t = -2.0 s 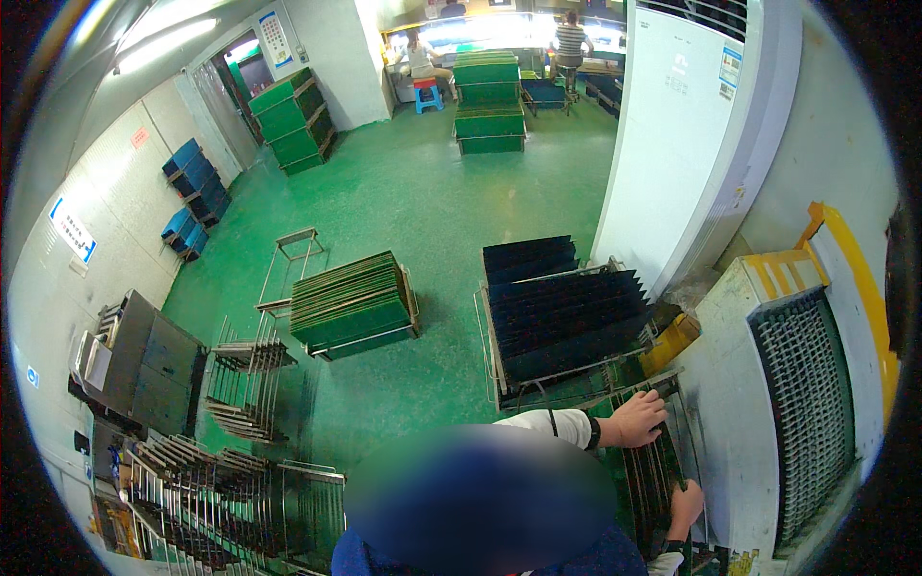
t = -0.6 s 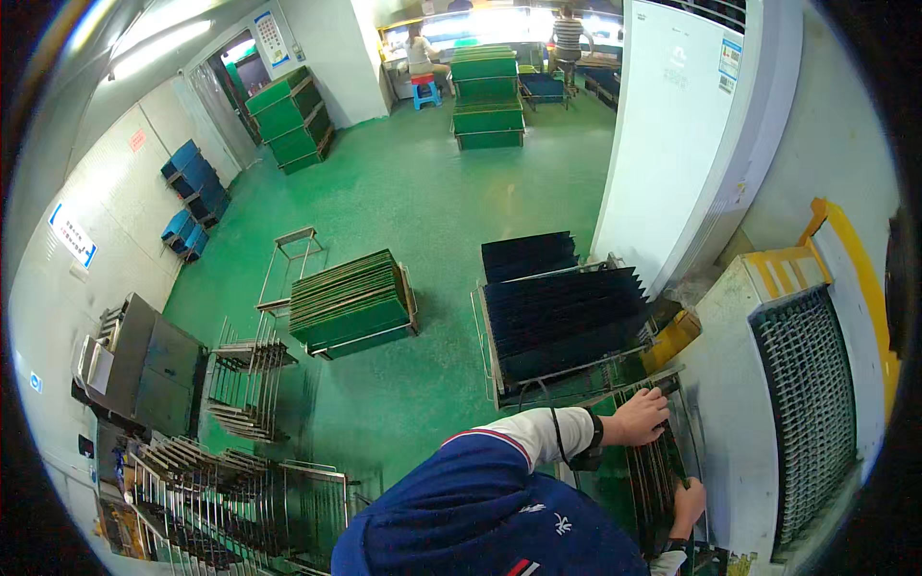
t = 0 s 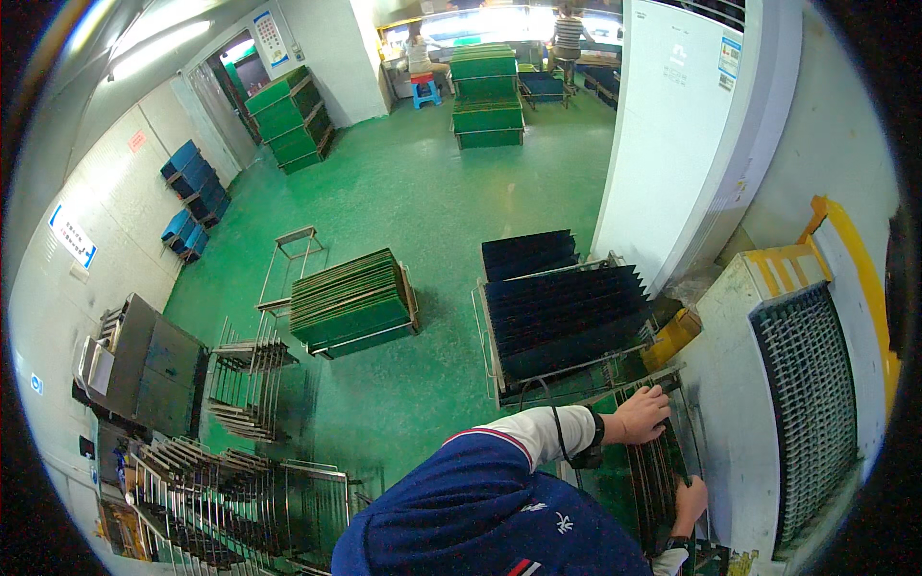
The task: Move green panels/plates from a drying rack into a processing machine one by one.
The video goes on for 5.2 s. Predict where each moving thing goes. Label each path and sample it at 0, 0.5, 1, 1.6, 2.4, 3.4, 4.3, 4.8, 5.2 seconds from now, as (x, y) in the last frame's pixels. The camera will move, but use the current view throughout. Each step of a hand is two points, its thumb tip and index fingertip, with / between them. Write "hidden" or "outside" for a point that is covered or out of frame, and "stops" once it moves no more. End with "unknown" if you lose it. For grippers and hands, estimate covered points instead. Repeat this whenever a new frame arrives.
green circuit board panel: (677, 459) (677, 458) (676, 460) (676, 461) (672, 464) (713, 464) (811, 409) (820, 411) (827, 397)
right hand: (680, 481)/(687, 481) (679, 482)/(687, 483) (679, 482)/(687, 483) (676, 482)/(685, 484) (673, 484)/(682, 486) (740, 509)/(755, 505) (798, 469)/(797, 471) (808, 448)/(803, 447) (818, 430)/(806, 428)

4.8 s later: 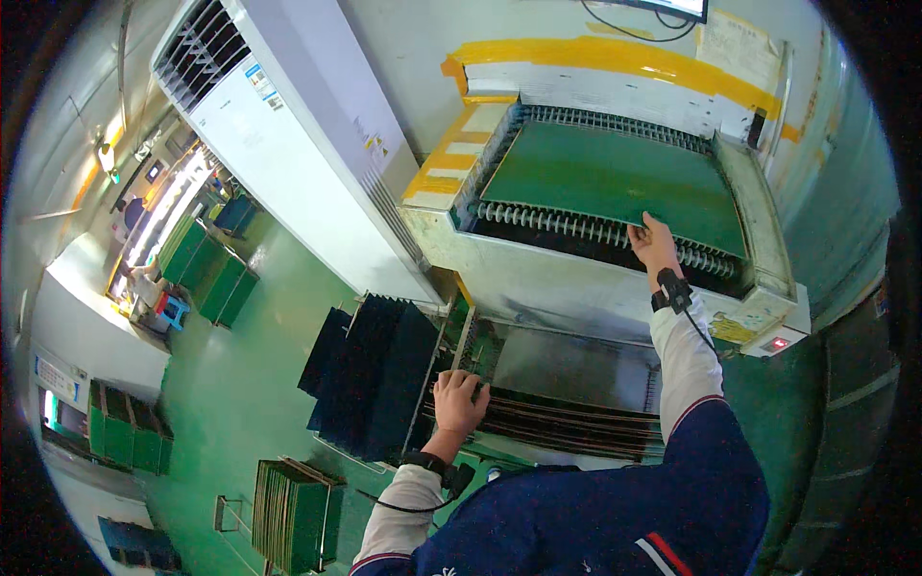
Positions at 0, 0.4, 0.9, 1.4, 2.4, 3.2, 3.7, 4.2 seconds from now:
green circuit board panel: (617, 180) (607, 167) (607, 163) (622, 161) (604, 149) stops
green circuit board panel: hidden hidden hidden hidden hidden (545, 380) (562, 375) (572, 370)
left hand: (485, 388)/(477, 380) (483, 391)/(475, 384) (483, 390)/(476, 382) (494, 382)/(484, 374) (492, 387)/(474, 372) (495, 386)/(484, 388) (501, 386)/(490, 387) (506, 383)/(496, 384)
right hand: (646, 209)/(641, 215) (633, 192)/(621, 205) (612, 212)/(619, 197) (627, 195)/(628, 177) (558, 391)/(566, 387) (568, 390)/(577, 380) (589, 383)/(596, 373) (596, 376)/(604, 370)

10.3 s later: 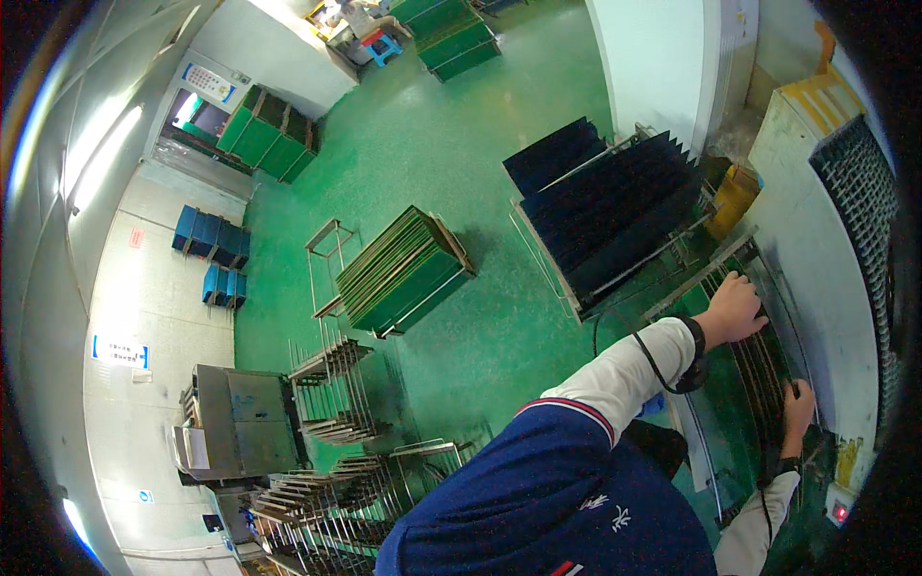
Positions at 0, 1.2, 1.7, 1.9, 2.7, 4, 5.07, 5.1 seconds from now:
green circuit board panel: (782, 366) (781, 366) (781, 368) (780, 369) (782, 364) (780, 369) (828, 350) (842, 348)
left hand: (762, 325)/(746, 313) (759, 326)/(744, 314) (757, 329)/(742, 316) (757, 330)/(742, 316) (762, 321)/(746, 312) (760, 328)/(743, 315) (744, 333)/(728, 313) (744, 334)/(728, 312)
right hand: (789, 384)/(795, 385) (786, 388)/(794, 385) (788, 386)/(794, 388) (788, 387)/(794, 389) (790, 383)/(795, 385) (786, 387)/(791, 387) (859, 384)/(861, 395) (872, 385)/(872, 398)

